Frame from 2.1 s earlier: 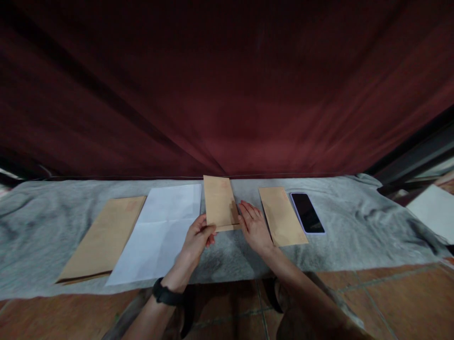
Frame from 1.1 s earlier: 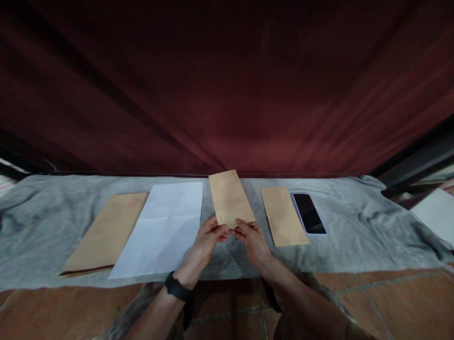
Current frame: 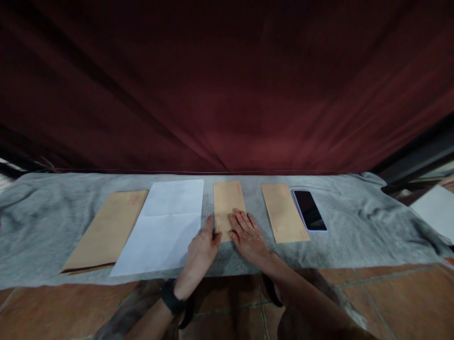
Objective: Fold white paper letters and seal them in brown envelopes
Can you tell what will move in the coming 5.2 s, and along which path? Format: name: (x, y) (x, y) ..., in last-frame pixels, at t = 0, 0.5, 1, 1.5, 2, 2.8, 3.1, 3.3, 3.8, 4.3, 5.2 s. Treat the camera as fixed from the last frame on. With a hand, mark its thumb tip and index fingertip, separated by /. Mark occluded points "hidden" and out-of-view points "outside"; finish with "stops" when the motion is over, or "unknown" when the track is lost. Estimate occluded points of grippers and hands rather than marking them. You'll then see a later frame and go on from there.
left hand: (218, 233)/(214, 218) (243, 248)/(233, 223) (243, 254)/(241, 229) (243, 256)/(243, 230) (243, 256)/(242, 230) (241, 255)/(243, 231) (241, 255)/(242, 231) (240, 255)/(242, 231) (238, 256)/(237, 231) (239, 256)/(237, 231) (225, 239)/(221, 221)
right hand: (232, 233)/(230, 216) (235, 234)/(232, 218) (242, 224)/(238, 210) (234, 204)/(236, 192) (233, 214)/(235, 199) (217, 202)/(216, 191) (225, 192)/(227, 181) (229, 195)/(234, 183) (239, 217)/(242, 202) (241, 235)/(240, 217) (249, 230)/(247, 220)

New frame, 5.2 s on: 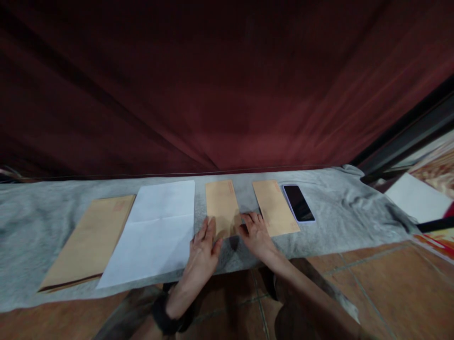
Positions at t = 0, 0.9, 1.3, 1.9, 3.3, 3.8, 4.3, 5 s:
brown envelope: (223, 207) (222, 207) (224, 207) (224, 200) (252, 192) (270, 193) (274, 201) (275, 204)
left hand: (218, 238)/(214, 221) (221, 240)/(220, 226) (221, 238)/(221, 226) (219, 234)/(225, 213) (254, 220)/(253, 219) (271, 216)/(265, 208) (273, 222)/(266, 209) (271, 227)/(263, 209)
right hand: (243, 227)/(240, 218) (243, 224)/(240, 221) (240, 224)/(242, 220) (241, 220)/(241, 215) (276, 210)/(276, 207) (289, 214)/(288, 214) (295, 221)/(293, 220) (295, 223)/(297, 220)

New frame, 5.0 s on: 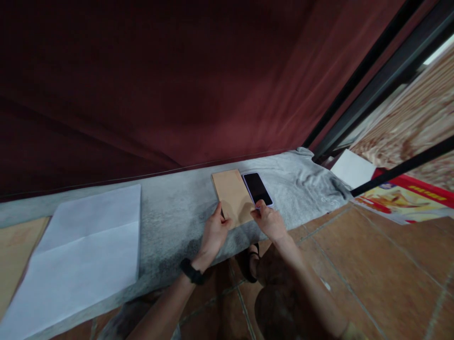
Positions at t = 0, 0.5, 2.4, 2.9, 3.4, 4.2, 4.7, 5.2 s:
white paper sheet: (85, 246) (85, 246) hidden (96, 244) (92, 244) (123, 199) (161, 202) (176, 222)
right hand: (254, 211)/(256, 208) (253, 211)/(253, 205) (160, 242)/(156, 240) (146, 236)/(139, 230) (149, 232)/(146, 227) (169, 185)/(171, 178) (199, 203)/(196, 200) (219, 216)/(204, 223)

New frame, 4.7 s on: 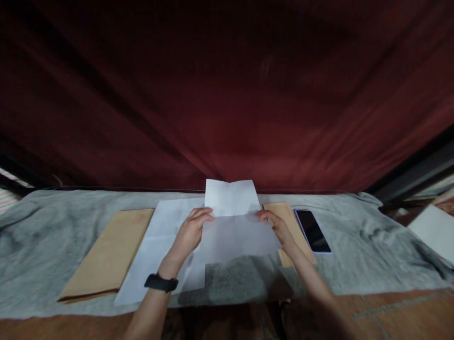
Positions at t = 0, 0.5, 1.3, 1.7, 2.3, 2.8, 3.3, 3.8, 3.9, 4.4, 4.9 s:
white paper sheet: (234, 219) (238, 239) (238, 232) stops
left hand: (204, 224)/(214, 224) (209, 240)/(213, 245) (239, 277)/(253, 252) (247, 272)/(257, 257) (240, 262)/(248, 257) (244, 260)/(241, 237) (243, 261)/(248, 242) (244, 262)/(249, 244) stops
right hand: (264, 229)/(261, 225) (275, 247)/(261, 249) (267, 242)/(252, 230) (265, 236)/(253, 228) (245, 250)/(238, 236) (248, 249)/(244, 233) (244, 238)/(240, 225) (241, 214)/(243, 204) (242, 211)/(245, 201) (230, 219)/(227, 207) (217, 218)/(213, 207)

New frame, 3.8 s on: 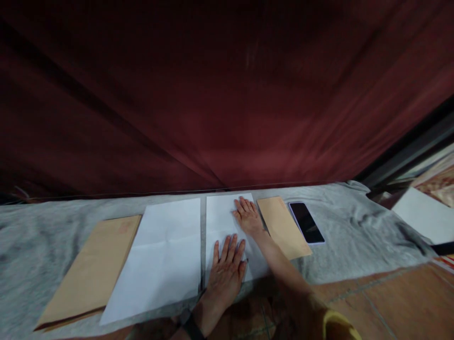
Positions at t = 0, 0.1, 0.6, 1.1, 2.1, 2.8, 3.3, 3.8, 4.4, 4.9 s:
left hand: (241, 262)/(245, 243) (240, 262)/(245, 243) (244, 264)/(244, 246) (243, 263)/(243, 244) (247, 267)/(239, 243) (240, 276)/(240, 256) (247, 254)/(247, 234) (243, 254)/(245, 235) (249, 253)/(246, 238) (249, 255)/(248, 239)
right hand: (236, 213)/(236, 201) (237, 209)/(238, 198) (224, 219)/(221, 207) (211, 218)/(206, 208) (242, 235)/(240, 221) (243, 246)/(241, 230) (249, 245)/(242, 231) (214, 284)/(213, 279) (203, 322)/(200, 312) outside/(202, 335)

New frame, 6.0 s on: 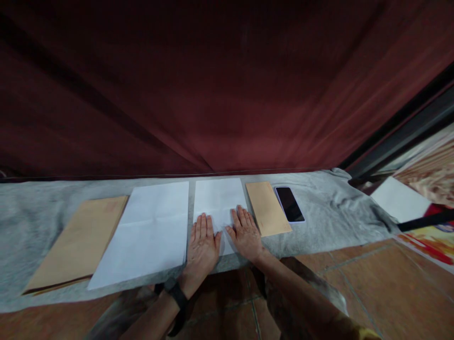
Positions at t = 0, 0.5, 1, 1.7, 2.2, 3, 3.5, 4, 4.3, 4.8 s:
white paper sheet: (220, 212) (220, 213) (221, 213) (219, 212) (219, 212) (218, 224) (219, 220) (218, 212) stops
left hand: (218, 235)/(209, 218) (236, 213)/(233, 200) (213, 218)/(205, 205) (219, 258)/(228, 234) (212, 257)/(230, 238) (215, 257)/(222, 248) (189, 235)/(196, 226) unknown
right hand: (228, 228)/(233, 211) (231, 228)/(234, 211) (231, 227)/(234, 210) (231, 229)/(233, 211) (231, 228)/(233, 212) (254, 237)/(235, 228) (241, 234)/(233, 227) (244, 220)/(244, 216) (245, 218)/(248, 201) (244, 218)/(242, 202)

